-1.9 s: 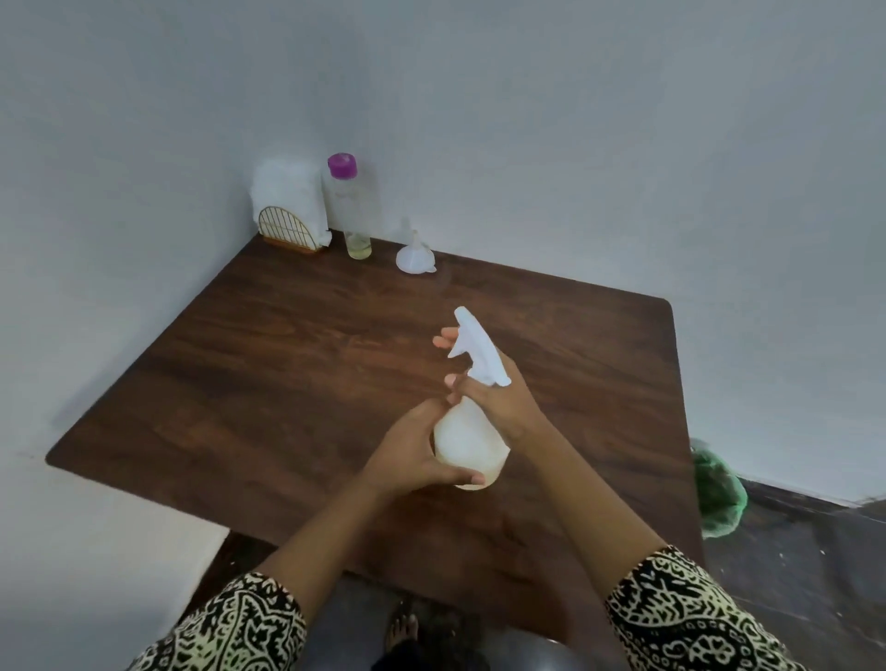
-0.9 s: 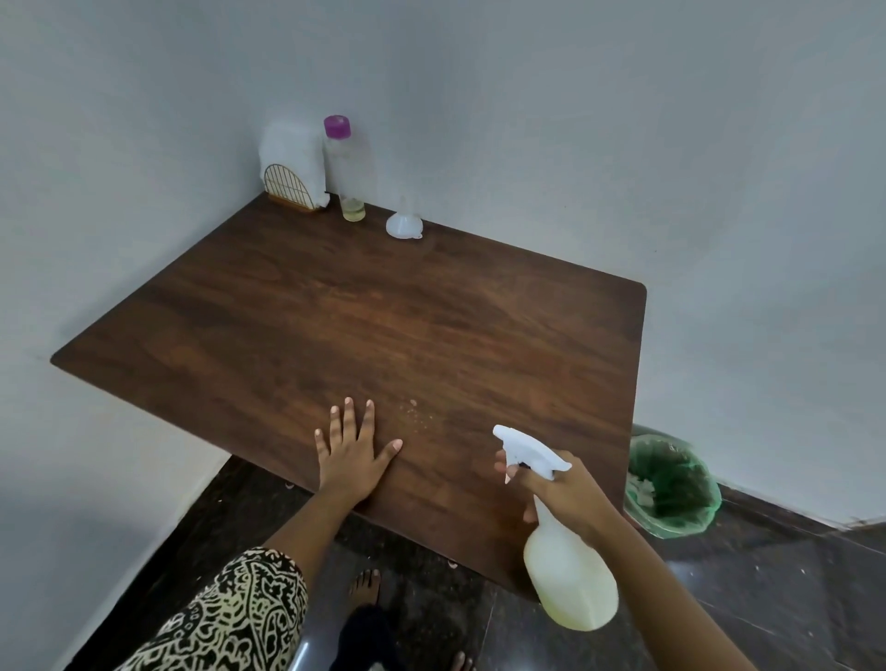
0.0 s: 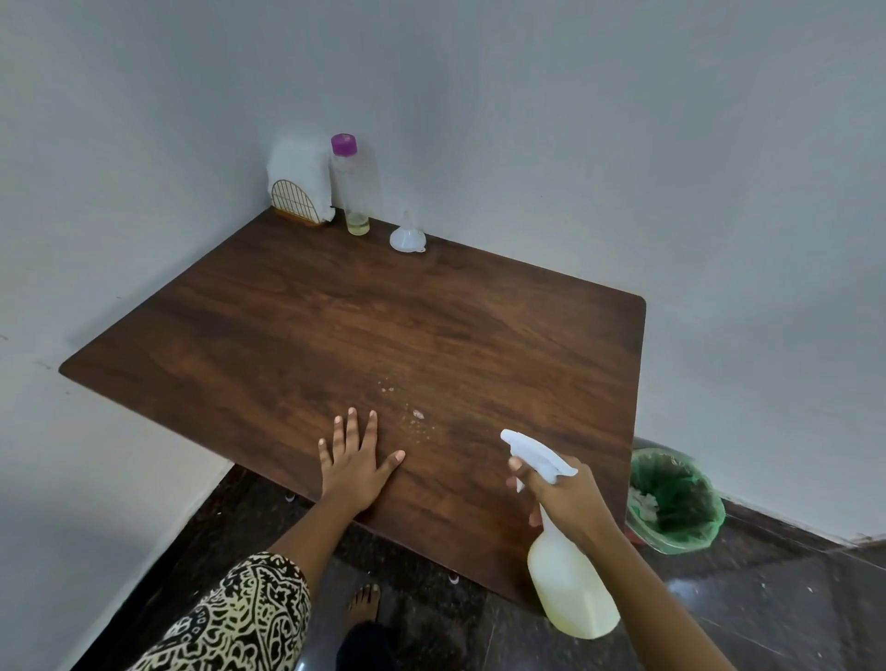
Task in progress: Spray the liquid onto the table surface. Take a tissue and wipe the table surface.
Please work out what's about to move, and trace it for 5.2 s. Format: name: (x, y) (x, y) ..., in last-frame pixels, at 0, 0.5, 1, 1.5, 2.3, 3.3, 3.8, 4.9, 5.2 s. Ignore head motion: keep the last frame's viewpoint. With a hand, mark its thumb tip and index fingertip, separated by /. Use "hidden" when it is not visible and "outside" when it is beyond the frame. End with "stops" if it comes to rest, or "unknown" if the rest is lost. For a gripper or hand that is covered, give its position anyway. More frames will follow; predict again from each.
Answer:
white spray bottle with yellow liquid: (565, 552) (525, 444) (466, 282) (448, 252) (453, 223) stops
left hand: (400, 448)/(367, 408) (369, 404)/(361, 379) (387, 312)/(383, 286) (401, 312)/(395, 279) (402, 313)/(397, 280) (268, 210)/(267, 191) (280, 211)/(281, 170) (284, 216)/(281, 169) (283, 217)/(284, 173)
right hand: (511, 459)/(511, 464) (500, 386)/(500, 405) (449, 245)/(467, 246) (438, 251)/(455, 236) (443, 242)/(469, 217) (298, 180)/(302, 175) (310, 158)/(314, 147) (298, 185)/(295, 173) (276, 155)/(281, 155)

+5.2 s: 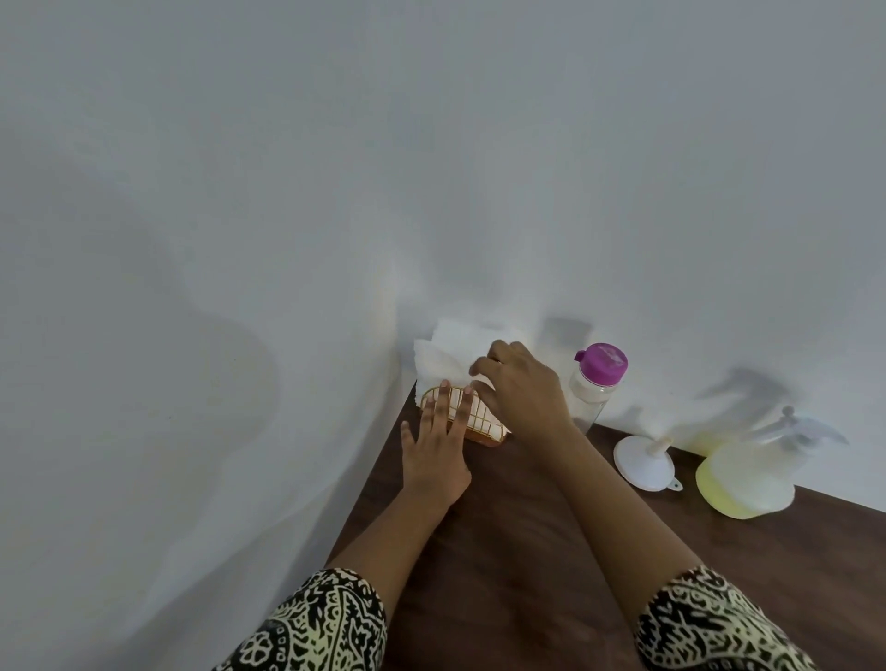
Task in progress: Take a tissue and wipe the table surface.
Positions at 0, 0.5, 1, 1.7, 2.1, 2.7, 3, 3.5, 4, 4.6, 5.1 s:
white paper tissue: (451, 368) (446, 371) (468, 360) outside outside outside outside outside outside outside outside
left hand: (462, 453)/(464, 384) (431, 373)/(444, 386) (444, 426)/(436, 397) outside outside outside outside outside outside outside outside
right hand: (474, 376)/(474, 370) (453, 374)/(451, 375) (482, 316)/(479, 311) outside outside outside outside outside outside outside outside

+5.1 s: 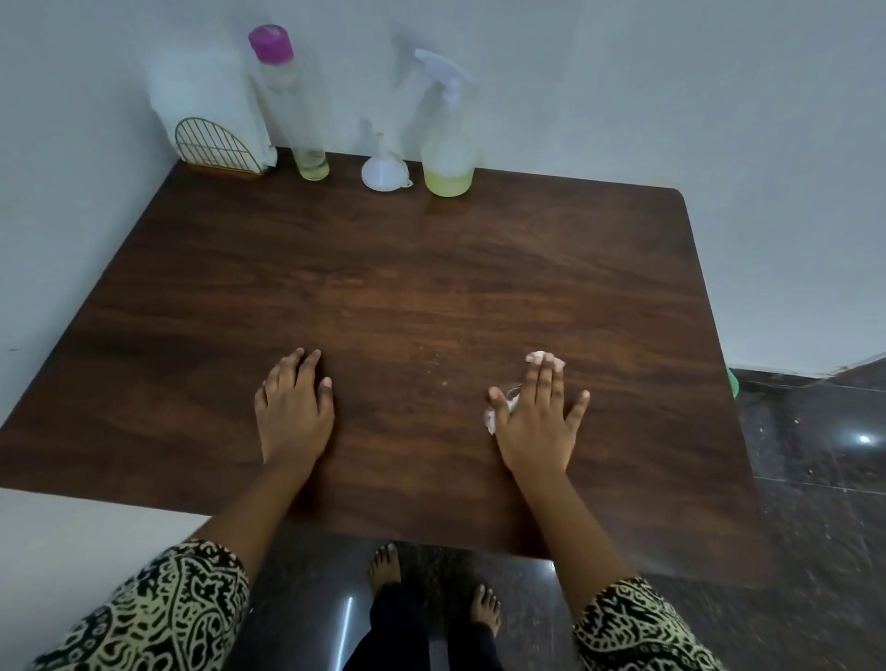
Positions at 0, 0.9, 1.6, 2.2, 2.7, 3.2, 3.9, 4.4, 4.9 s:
white paper tissue: (525, 387) (380, 320) (358, 330) (354, 339) (494, 324) (455, 344) (485, 397) (396, 410) (484, 463)
left hand: (321, 384)/(311, 357) (305, 368)/(302, 345) (296, 363)/(297, 341) (298, 368)/(295, 341) (298, 369)/(296, 341) (278, 370)/(281, 331) (282, 382)/(286, 346) (291, 401)/(295, 365) (324, 438)/(310, 404)
right hand: (497, 388)/(547, 359) (335, 337)/(377, 300) (330, 341)/(351, 304) (325, 368)/(347, 335) (450, 345)/(488, 324) (432, 379)/(462, 356) (506, 428)/(514, 390) (365, 446)/(391, 405) (446, 498)/(484, 450)

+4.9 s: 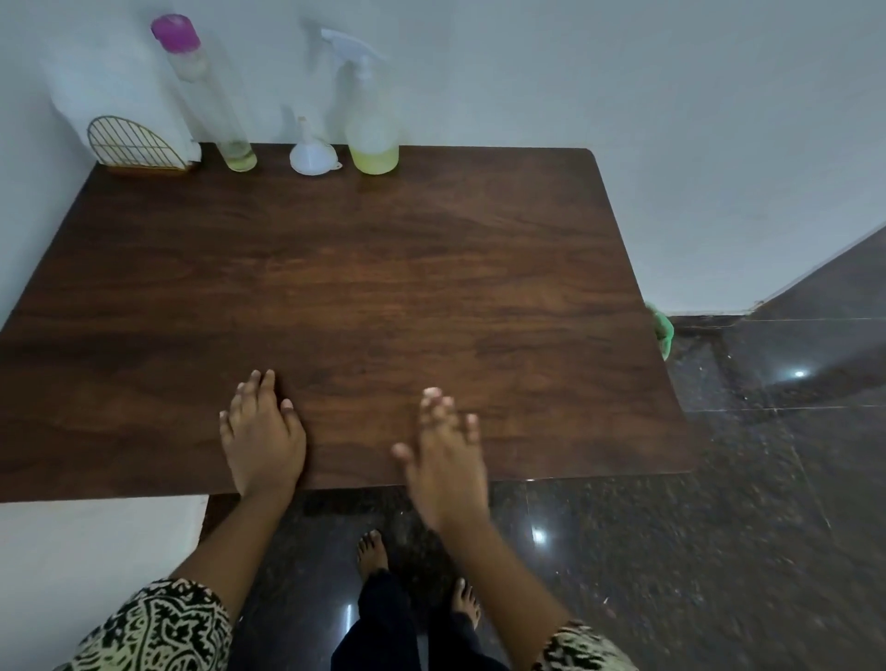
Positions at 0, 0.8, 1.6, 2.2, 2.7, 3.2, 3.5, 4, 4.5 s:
white paper tissue: (435, 404) (397, 380) (269, 267) (212, 254) (377, 257) (518, 304) (337, 309) (356, 341) (527, 369)
left hand: (281, 407)/(263, 378) (260, 415)/(241, 381) (184, 307)/(175, 284) (179, 307)/(169, 285) (185, 310)/(177, 289) (224, 345)/(213, 321) (218, 361)/(211, 334) (218, 367)/(215, 339) (263, 400)/(249, 373)
right hand: (403, 440)/(435, 394) (367, 424)/(398, 390) (236, 291)/(278, 258) (184, 282)/(216, 250) (346, 281)/(389, 255) (488, 314)/(526, 298) (304, 337)/(346, 306) (320, 378)/(362, 355) (487, 384)/(533, 360)

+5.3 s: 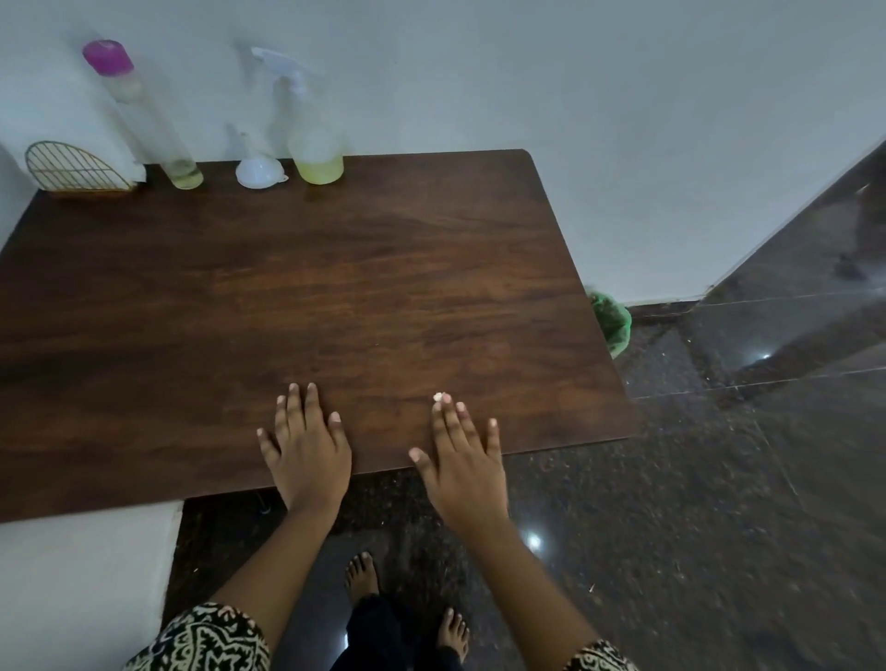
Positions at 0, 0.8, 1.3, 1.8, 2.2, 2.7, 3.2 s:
white paper tissue: (442, 405) (480, 347) (421, 256) (410, 228) (438, 262) (500, 347) (636, 237)
left hand: (331, 417)/(306, 389) (363, 372)/(342, 344) (362, 274)/(349, 254) (354, 277)/(347, 257) (349, 281)/(345, 256) (414, 289)/(411, 275) (577, 245)/(574, 232)
right hand: (416, 444)/(444, 405) (447, 380)/(480, 343) (395, 278)/(424, 252) (395, 247)/(413, 222) (441, 275)/(436, 272) (502, 349)/(498, 353) (638, 237)/(636, 233)

